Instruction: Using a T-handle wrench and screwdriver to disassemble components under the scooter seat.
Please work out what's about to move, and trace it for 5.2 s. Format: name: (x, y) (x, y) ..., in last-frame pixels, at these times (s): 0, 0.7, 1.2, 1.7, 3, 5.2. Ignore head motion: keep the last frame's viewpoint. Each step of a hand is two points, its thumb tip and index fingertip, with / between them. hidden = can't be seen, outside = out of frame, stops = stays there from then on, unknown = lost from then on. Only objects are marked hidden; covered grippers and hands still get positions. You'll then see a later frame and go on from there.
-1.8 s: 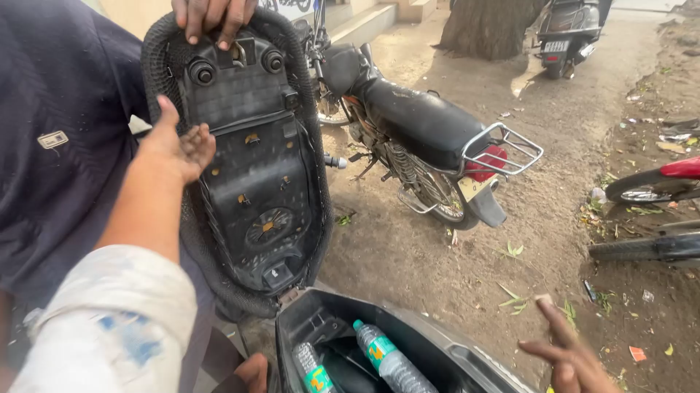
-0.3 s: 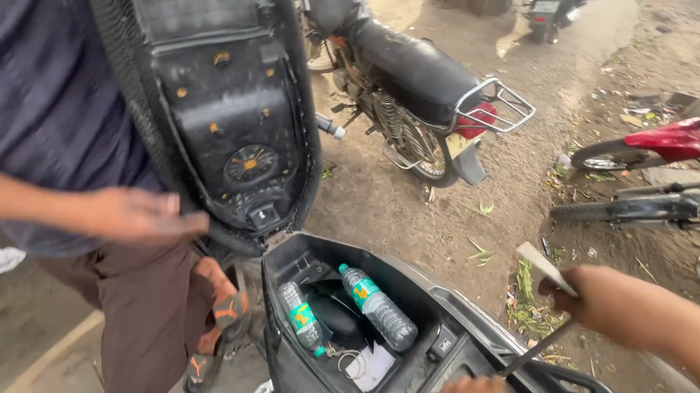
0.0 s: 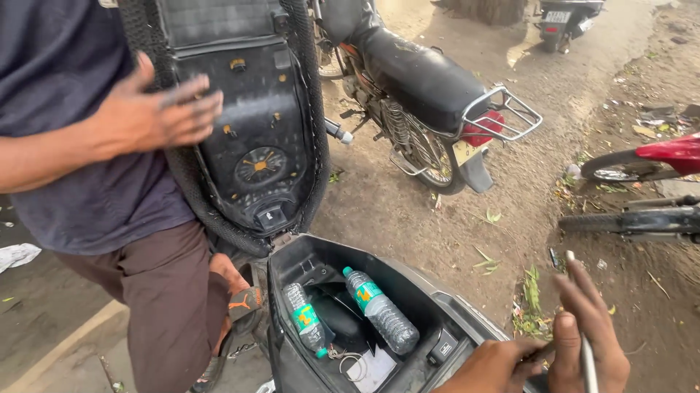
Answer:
metal T-handle wrench: (580, 333) (549, 315) (568, 324) (568, 325) (540, 292) hidden
left hand: outside/(548, 363) (110, 16)/(188, 22) (124, 23)/(190, 28) (126, 32)/(192, 31) (477, 339)/(486, 330) (359, 359)/(361, 350)
right hand: (545, 313)/(549, 282) (518, 345)/(530, 315) (520, 333)/(533, 316) (527, 338)/(541, 318) (520, 332)/(528, 309) unknown

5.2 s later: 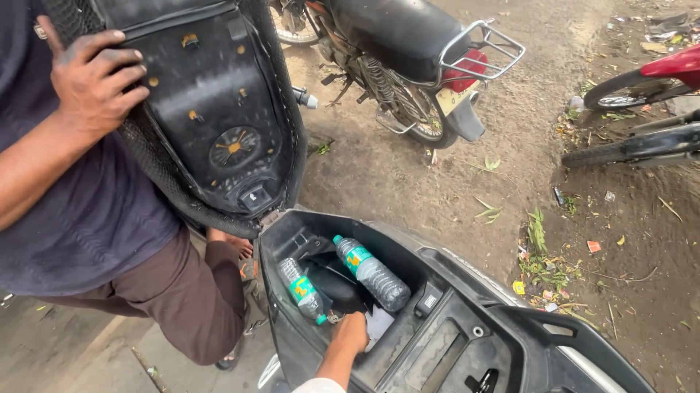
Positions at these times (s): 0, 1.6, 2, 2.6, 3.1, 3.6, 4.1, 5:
metal T-handle wrench: hidden outside (509, 391) (513, 328) (495, 312) (470, 338) (464, 311) (463, 303)
left hand: (365, 333)/(367, 324) outside outside outside/(485, 365) (527, 368)/(462, 361) (496, 359)/(468, 338) (489, 379)/(474, 346) (478, 392)/(469, 351)

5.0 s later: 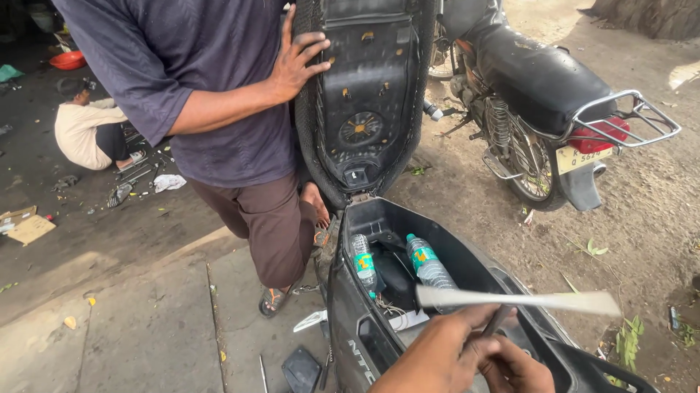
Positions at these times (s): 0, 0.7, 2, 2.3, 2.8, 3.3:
metal T-handle wrench: (506, 306) (511, 320) (514, 333) (532, 319) (545, 342) (501, 326)
left hand: (499, 343)/(503, 311) (496, 347)/(495, 322) (493, 352)/(506, 328) (500, 349)/(514, 322) (502, 349)/(528, 333) (470, 333)/(485, 317)
right hand: (483, 362)/(484, 336) (500, 360)/(487, 343) (486, 366)/(487, 340) (491, 377)/(496, 347) unknown

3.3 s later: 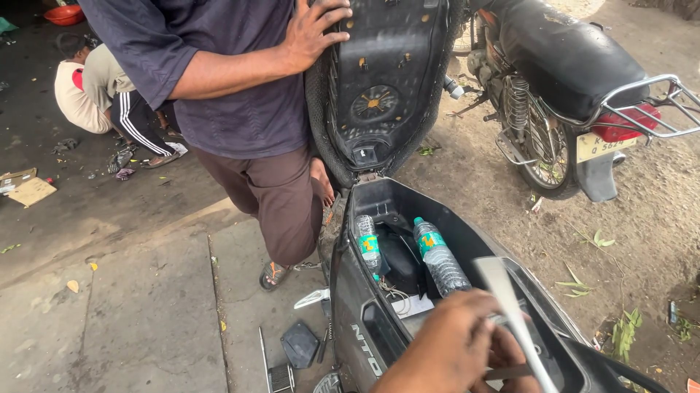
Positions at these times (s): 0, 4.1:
metal T-handle wrench: (516, 323) (418, 235)
left hand: (490, 332)/(507, 316) (397, 201)/(407, 205)
right hand: (473, 373)/(481, 322) (439, 262)/(442, 261)

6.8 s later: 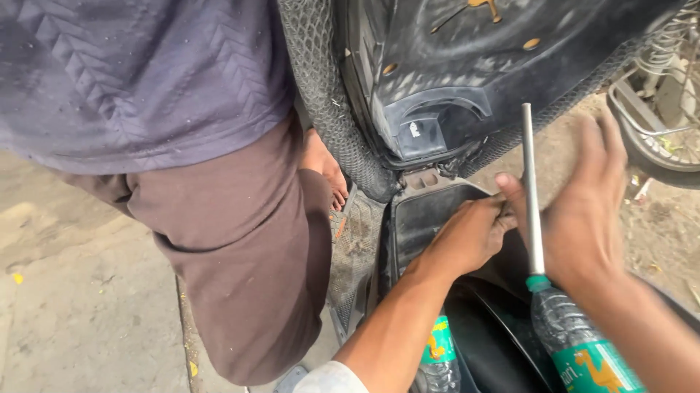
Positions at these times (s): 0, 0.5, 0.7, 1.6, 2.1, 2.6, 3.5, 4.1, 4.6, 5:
metal T-handle wrench: (529, 194) (548, 190) (555, 185) (573, 188) (577, 183) (582, 195) (586, 174) (577, 175) (546, 164) (581, 159)
left hand: (512, 217)/(522, 210) (509, 225)/(525, 196) (530, 236)/(547, 194) (510, 235)/(537, 210) (523, 220)/(546, 193) (536, 239)/(532, 206) (511, 226)/(544, 197) (528, 220)/(539, 206) (507, 215)/(521, 175) (539, 208)/(545, 184)
right hand: (491, 192)/(518, 149) (524, 207)/(528, 187) (527, 208)/(529, 191) (541, 209)/(552, 192) (533, 211)/(546, 192) (537, 209)/(546, 194) (545, 187)/(553, 183) (636, 163)/(569, 171) (532, 184)/(563, 135) (542, 173)/(556, 167)

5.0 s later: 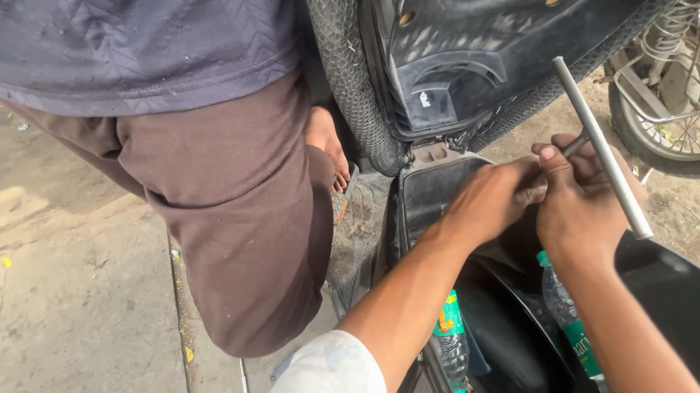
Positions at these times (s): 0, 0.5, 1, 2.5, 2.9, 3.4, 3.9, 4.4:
metal T-handle wrench: (585, 139) (578, 140) (583, 147) (537, 147) (586, 130) (595, 134) (602, 136) (604, 121)
left hand: (539, 189)/(546, 166) (549, 186)/(553, 165) (534, 186)/(545, 168) (513, 187)/(517, 174) (519, 193)/(535, 180) (534, 197)/(538, 179) (547, 203)/(538, 182) (539, 185)/(541, 169)
right hand: (544, 152)/(559, 146) (628, 94)/(590, 112) (650, 104)/(619, 80) (511, 130)/(497, 149) (549, 153)/(569, 152) (552, 156)/(572, 142) (564, 154)/(581, 142) (568, 137)/(595, 120)

